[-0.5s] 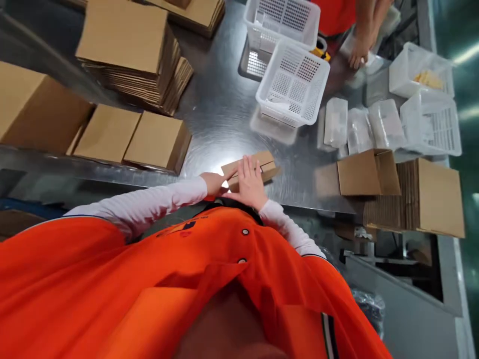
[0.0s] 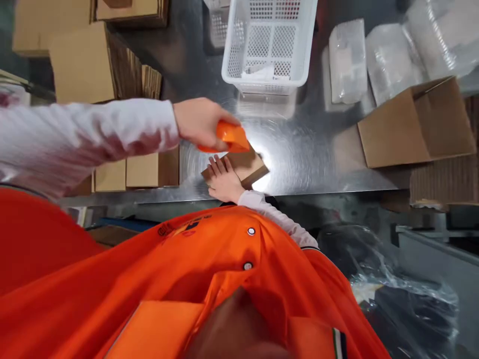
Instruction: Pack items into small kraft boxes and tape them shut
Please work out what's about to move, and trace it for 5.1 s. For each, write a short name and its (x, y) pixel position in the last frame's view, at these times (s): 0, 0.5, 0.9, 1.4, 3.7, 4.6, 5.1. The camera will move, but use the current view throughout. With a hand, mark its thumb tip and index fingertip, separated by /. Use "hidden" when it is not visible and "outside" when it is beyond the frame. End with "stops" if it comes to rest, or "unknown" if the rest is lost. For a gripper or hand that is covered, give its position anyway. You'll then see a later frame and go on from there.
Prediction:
small kraft box: (238, 170) (229, 169) (241, 170) (244, 167) (90, 163) stops
small kraft box: (414, 125) (414, 125) (414, 125) (414, 125) hidden (258, 169) (261, 169)
orange tape dispenser: (227, 139) (270, 148) (233, 163) (190, 202) (216, 192) hidden hidden
left hand: (227, 148)/(235, 122) (281, 144)/(269, 144) (228, 180)/(233, 157) (189, 214)/(196, 192) (223, 197)/(224, 172) (236, 199)/(246, 170) (224, 197)/(218, 159)
right hand: (207, 189)/(208, 166) (205, 193)/(205, 166) (221, 198)/(228, 200) (242, 136)/(253, 148) unknown

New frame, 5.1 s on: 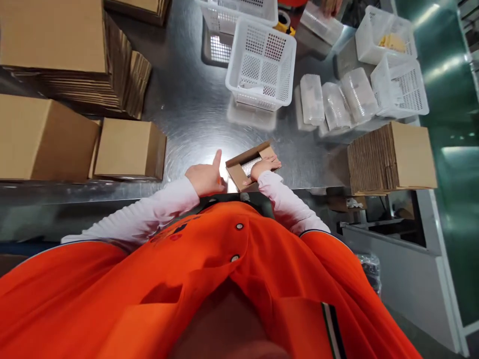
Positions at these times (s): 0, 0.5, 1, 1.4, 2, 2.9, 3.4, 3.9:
small kraft box: (253, 167) (259, 167) (259, 168) (255, 168) (261, 167) (256, 168) (259, 168) (93, 146)
orange tape dispenser: hidden hidden (266, 138) (288, 158) (263, 163) (229, 187) hidden hidden
left hand: (226, 186)/(222, 151) (224, 198)/(236, 171) (271, 138)/(271, 130) (302, 161)/(291, 163) (259, 176)/(261, 160) (225, 200)/(231, 186) unknown
right hand: (241, 175)/(264, 155) (228, 189)/(240, 159) (227, 179)/(228, 159) (221, 183)/(223, 158) (264, 169)/(261, 173) (270, 143)/(269, 156) (264, 152)/(263, 158) (120, 135)/(125, 107)

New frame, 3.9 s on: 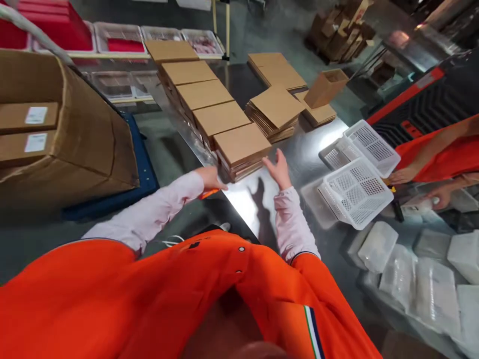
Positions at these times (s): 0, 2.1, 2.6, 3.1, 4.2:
small kraft box: hidden outside (344, 285) (346, 285) (337, 284)
orange tape dispenser: hidden (346, 297) (343, 269) (360, 234) (326, 240)
right hand: (259, 157)/(272, 148) outside (342, 290)/(350, 278) (317, 290)/(320, 292) (324, 303)/(333, 282)

